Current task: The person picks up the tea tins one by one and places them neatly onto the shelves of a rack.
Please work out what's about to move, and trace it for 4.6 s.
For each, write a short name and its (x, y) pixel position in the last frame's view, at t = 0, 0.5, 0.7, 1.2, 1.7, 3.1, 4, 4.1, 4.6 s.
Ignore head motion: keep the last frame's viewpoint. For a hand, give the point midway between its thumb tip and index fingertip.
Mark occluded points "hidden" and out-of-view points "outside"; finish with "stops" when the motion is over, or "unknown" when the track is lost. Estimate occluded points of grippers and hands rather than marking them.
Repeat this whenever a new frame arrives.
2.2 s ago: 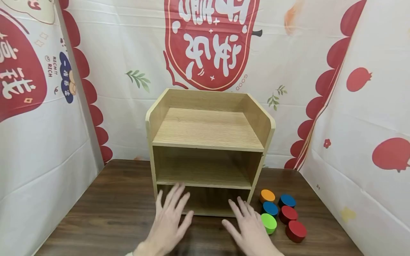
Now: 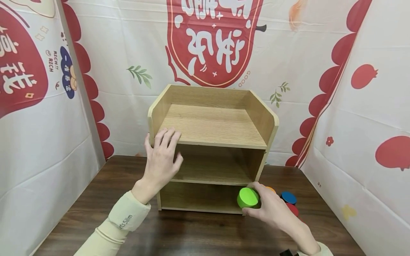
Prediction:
green round tea tin: (248, 198) (229, 178) (220, 169) (205, 140) (203, 129) stops
right hand: (250, 200) (231, 180) (222, 171) (208, 142) (206, 129) (276, 174) (277, 208) (277, 208) (273, 206)

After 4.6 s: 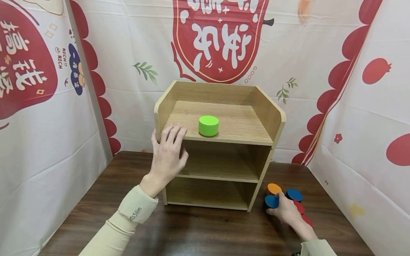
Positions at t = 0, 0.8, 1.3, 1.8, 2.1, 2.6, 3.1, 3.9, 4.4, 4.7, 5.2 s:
blue round tea tin: (271, 203) (261, 197) (248, 177) (245, 150) (244, 135) (245, 125) stops
left hand: (191, 139) (191, 139) (191, 139) (190, 139) (190, 139) (190, 139) (190, 138) (185, 165) (186, 176) stops
right hand: (278, 203) (266, 198) (255, 177) (251, 150) (251, 134) (251, 122) (252, 123) (261, 133) (283, 177) (301, 194) (313, 232)

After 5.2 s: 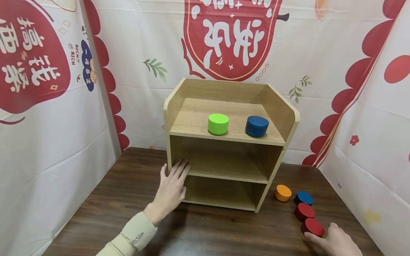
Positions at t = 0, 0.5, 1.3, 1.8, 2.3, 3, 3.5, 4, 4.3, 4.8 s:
red round tea tin: (313, 229) (307, 227) (301, 225) (281, 213) (262, 202) (244, 184) (232, 168) (220, 163) (213, 161) (210, 161)

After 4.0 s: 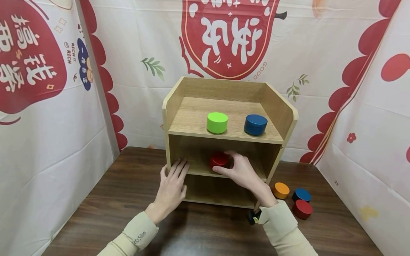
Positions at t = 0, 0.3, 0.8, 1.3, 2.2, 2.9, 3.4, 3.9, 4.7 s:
red round tea tin: (219, 161) (213, 160) (209, 160) stops
right hand: (225, 161) (219, 160) (216, 160) (216, 160) (267, 186) (287, 187) (287, 192) (284, 192) (282, 197)

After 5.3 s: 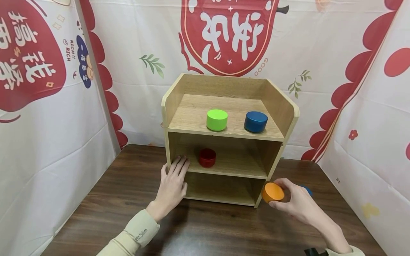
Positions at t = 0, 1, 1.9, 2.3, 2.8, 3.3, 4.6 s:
orange round tea tin: (273, 193) (245, 167) (242, 160) stops
red round tea tin: (306, 205) (306, 205) (306, 205) (306, 205) (306, 205) hidden (294, 207)
right hand: (277, 193) (251, 168) (249, 158) (249, 159) (253, 162) (284, 187) (300, 206)

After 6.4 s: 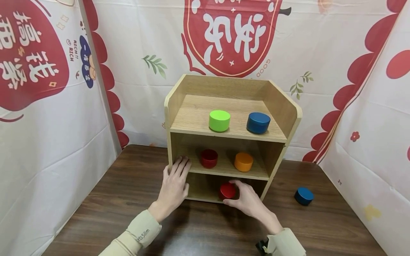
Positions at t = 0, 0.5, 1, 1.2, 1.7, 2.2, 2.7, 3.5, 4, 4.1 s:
red round tea tin: (228, 192) (213, 187) (208, 189) stops
right hand: (233, 191) (219, 187) (213, 188) (212, 189) (213, 189) (225, 193) (270, 201) (308, 191) (309, 194) (307, 194)

